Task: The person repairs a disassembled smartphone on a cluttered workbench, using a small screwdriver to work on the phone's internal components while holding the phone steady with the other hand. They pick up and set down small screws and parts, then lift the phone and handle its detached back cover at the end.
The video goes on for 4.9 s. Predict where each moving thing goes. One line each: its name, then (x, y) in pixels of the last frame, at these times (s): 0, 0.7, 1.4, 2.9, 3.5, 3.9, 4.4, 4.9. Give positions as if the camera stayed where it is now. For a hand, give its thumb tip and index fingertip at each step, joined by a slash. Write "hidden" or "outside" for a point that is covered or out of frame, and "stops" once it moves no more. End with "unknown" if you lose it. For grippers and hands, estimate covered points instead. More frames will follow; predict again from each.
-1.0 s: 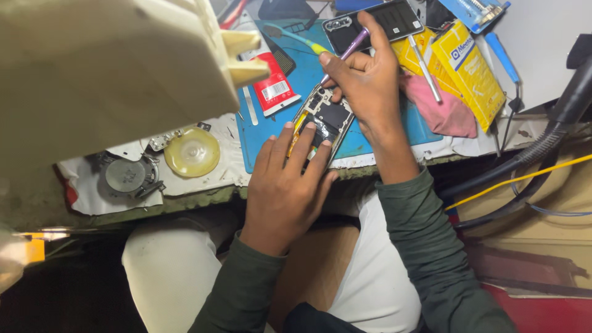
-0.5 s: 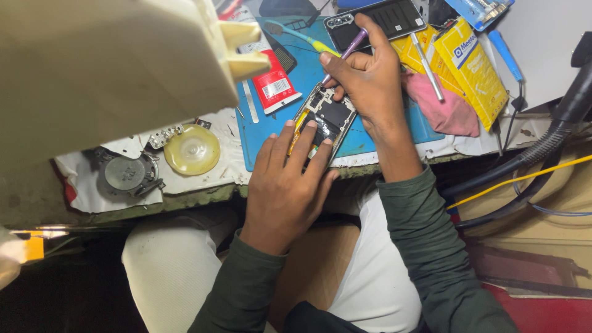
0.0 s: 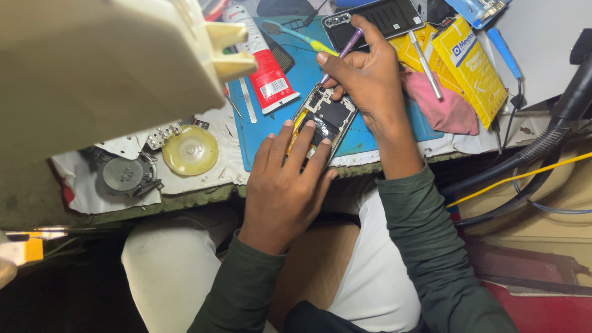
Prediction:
purple screwdriver: (344, 53) (349, 52) (352, 55) (325, 59) (332, 56) (321, 59) (320, 62) (450, 43)
right hand: (322, 59)/(349, 20) (325, 60)/(359, 13) (325, 69)/(365, 12) (308, 77)/(321, 17) (314, 69)/(333, 17) (301, 84)/(314, 22) (314, 79)/(315, 25) (412, 58)/(487, 20)

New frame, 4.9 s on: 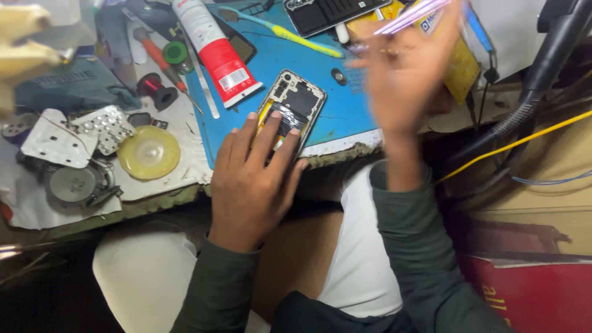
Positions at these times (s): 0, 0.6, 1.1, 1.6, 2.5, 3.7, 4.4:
opened smartphone: (288, 115) (295, 110) (268, 102) (226, 90) (355, 155) (286, 191) (299, 128)
purple screwdriver: (407, 19) (445, 78) (434, 75) (391, 81) (403, 117) hidden hidden
black phone back cover: (335, 12) (335, 12) (335, 12) (335, 12) (335, 12) (335, 12) (364, 156)
left hand: (302, 162)/(293, 131) (300, 143)/(284, 120) (261, 126)/(247, 114) (217, 128)/(208, 124) (337, 217)/(320, 150) (251, 174)/(246, 149) (282, 99)/(252, 61)
right hand: (370, 38)/outside (441, 68)/(468, 52) (457, 67)/(461, 60) (406, 98)/(395, 82) (368, 140)/(350, 115) (364, 43)/(359, 19) (397, 147)/(391, 154)

